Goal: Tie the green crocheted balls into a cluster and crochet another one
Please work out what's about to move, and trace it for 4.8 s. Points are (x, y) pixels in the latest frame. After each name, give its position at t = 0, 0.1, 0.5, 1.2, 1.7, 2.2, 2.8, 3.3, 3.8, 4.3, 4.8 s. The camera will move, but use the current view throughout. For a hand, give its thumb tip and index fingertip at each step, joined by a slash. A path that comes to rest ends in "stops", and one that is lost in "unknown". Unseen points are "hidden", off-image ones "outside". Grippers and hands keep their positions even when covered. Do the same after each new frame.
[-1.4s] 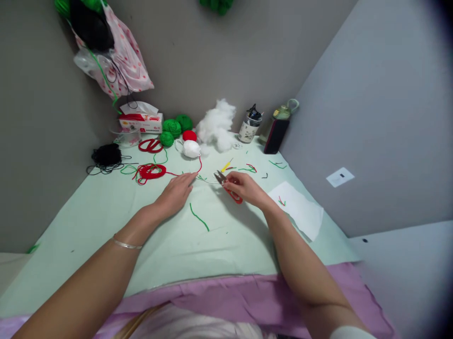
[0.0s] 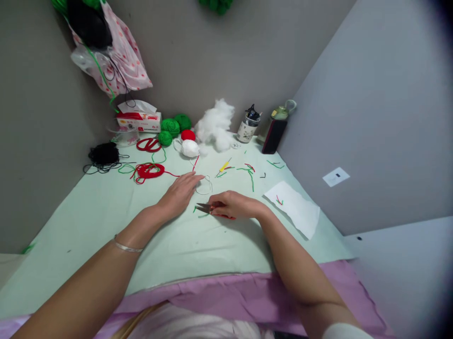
orange thread snips: (212, 210) (211, 210) (248, 186) (255, 171) (238, 174) (262, 170) (265, 169) (263, 174) stops
red and green yarn scraps: (244, 170) (244, 170) (247, 170) (247, 171) (271, 164) stops
white yarn strand: (204, 186) (204, 186) (204, 181) (181, 190) (174, 187) stops
left hand: (194, 188)/(204, 184) (195, 190)/(203, 190) (186, 195)/(183, 201) (162, 188)/(160, 189) (204, 204)/(210, 201) (204, 204)/(210, 204) (200, 199)/(198, 204) (189, 184)/(189, 185) (192, 173)/(200, 169) (199, 183)/(200, 191) (192, 182)/(189, 191)
right hand: (215, 210)/(214, 211) (215, 213)/(214, 214) (245, 188)/(243, 191) (254, 172)/(254, 174) (242, 173)/(245, 171) (252, 172)/(255, 169) (265, 167)/(265, 164) (226, 181)/(226, 183) (195, 203)/(198, 204) (203, 185)/(204, 189) (182, 147)/(178, 145)

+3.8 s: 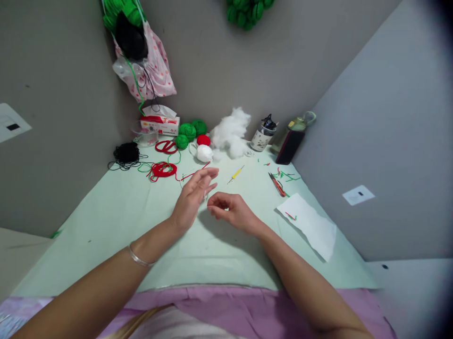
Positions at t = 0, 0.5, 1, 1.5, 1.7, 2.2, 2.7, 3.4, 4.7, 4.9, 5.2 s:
small green yarn ball: (182, 142) (182, 142) (182, 142) (181, 136) (193, 129) (295, 147) (326, 162) (284, 178) (225, 193) (225, 191) (234, 185)
left hand: (211, 178)/(218, 175) (214, 188)/(214, 196) (207, 186)/(204, 195) (192, 170)/(194, 175) (174, 156)/(168, 143) (210, 189)/(213, 198) (179, 164)/(187, 162) (158, 154)/(163, 152) (213, 196)/(215, 198) (214, 198)/(216, 200) (219, 205)/(221, 208)
right hand: (210, 207)/(213, 209) (219, 190)/(218, 194) (199, 151)/(195, 149) (182, 141)/(181, 131) (189, 139)/(191, 126) (305, 147)/(290, 143) (334, 158)/(317, 157) (276, 164)/(261, 175) (223, 188)/(218, 186) (223, 185)/(220, 184) (235, 174)/(229, 182)

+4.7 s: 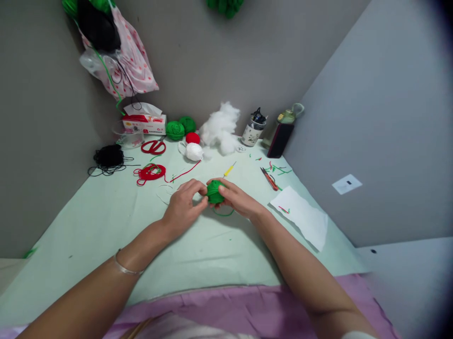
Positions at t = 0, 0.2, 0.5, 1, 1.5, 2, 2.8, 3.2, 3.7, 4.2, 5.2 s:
yellow crochet hook: (229, 170) (229, 170) (229, 170) (229, 170) (229, 170) (234, 168) (244, 162) (231, 174) (244, 167) (237, 171) (224, 185)
small green yarn ball: (216, 192) (216, 191) (226, 184) (212, 194) (214, 194) (207, 165) (127, 153) stops
loose green working yarn: hidden hidden (220, 201) (216, 213) (216, 211) (214, 206) (216, 205) (208, 193) (213, 179) (222, 181) (208, 195)
left hand: (204, 197)/(205, 198) (205, 199)/(207, 201) (210, 206)/(212, 209) (207, 196)/(212, 187) (205, 200)/(205, 201) (186, 185)/(181, 187) (212, 217)/(216, 210) (192, 193)/(193, 197) (164, 173)/(165, 165) (205, 181)/(203, 176) (207, 183)/(203, 188)
right hand: (212, 188)/(208, 185) (213, 185)/(210, 184) (226, 172)/(220, 180) (211, 183)/(208, 188) (210, 181)/(207, 194) (204, 156)/(206, 169) (244, 169)/(239, 167) (225, 181)/(221, 183) (229, 171)/(233, 178) (224, 179)/(228, 186) (207, 193)/(209, 193)

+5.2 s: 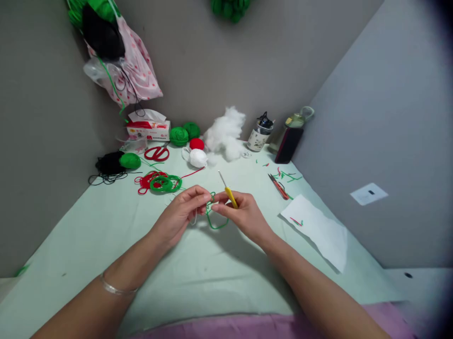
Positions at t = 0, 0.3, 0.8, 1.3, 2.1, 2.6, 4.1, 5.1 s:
yellow crochet hook: (231, 197) (231, 193) (236, 188) (241, 187) (236, 192) (236, 191) (234, 197) (246, 192)
left hand: (212, 194)/(208, 200) (202, 195)/(201, 196) (166, 181)/(165, 167) (222, 204)/(222, 215) (214, 193)/(217, 198) (209, 191)/(208, 192) (221, 206)/(214, 207) (216, 197)/(213, 202)
right hand: (212, 206)/(214, 205) (218, 204)/(220, 206) (223, 197)/(227, 202) (227, 194)/(229, 196) (218, 194)/(220, 200) (221, 192)/(223, 196) (214, 202)/(216, 204) (241, 183)/(225, 194)

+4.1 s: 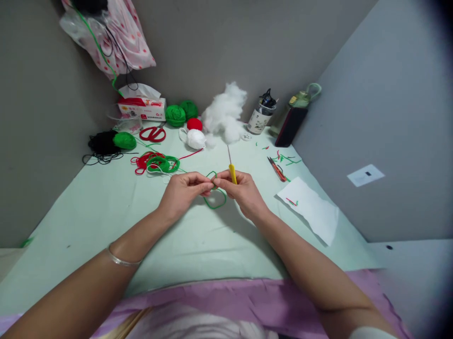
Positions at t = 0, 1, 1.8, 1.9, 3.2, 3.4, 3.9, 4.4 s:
yellow crochet hook: (233, 175) (245, 168) (230, 206) (226, 209) (240, 167) (240, 167) (244, 165) (242, 175)
loose green working yarn: (214, 187) (213, 187) (209, 187) (208, 187) (214, 187) (215, 186) (214, 185) (209, 179)
left hand: (219, 184)/(213, 186) (215, 175)/(212, 180) (211, 173)/(206, 177) (211, 173)/(206, 178) (216, 177)/(212, 180) (217, 178)/(215, 182) (202, 171)/(202, 173) (192, 161)/(213, 181)
right hand: (212, 181)/(214, 183) (240, 160)/(224, 173) (214, 192)/(205, 189) (216, 192)/(204, 190) (233, 164)/(225, 169) (227, 169)/(222, 169) (226, 168)/(222, 170) (225, 177)/(218, 177)

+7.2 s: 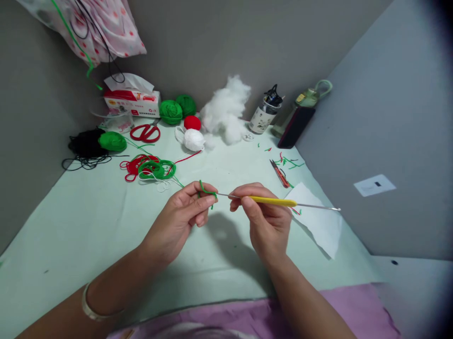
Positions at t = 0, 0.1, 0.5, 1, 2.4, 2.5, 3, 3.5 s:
yellow crochet hook: (270, 201) (270, 201) (269, 201) (266, 206) (267, 190) (254, 198) (271, 195) (270, 195)
left hand: (218, 195)/(217, 193) (218, 196)/(217, 193) (220, 197)/(217, 195) (224, 201)/(222, 191) (223, 201)/(223, 181) (225, 204)/(225, 183) (222, 197)/(224, 184) (223, 197)/(223, 182)
right hand: (243, 197)/(236, 195) (242, 198)/(235, 195) (240, 198)/(232, 198) (235, 203)/(228, 201) (245, 192)/(235, 194) (235, 197)/(226, 197) (246, 197)/(233, 198) (243, 196)/(233, 195)

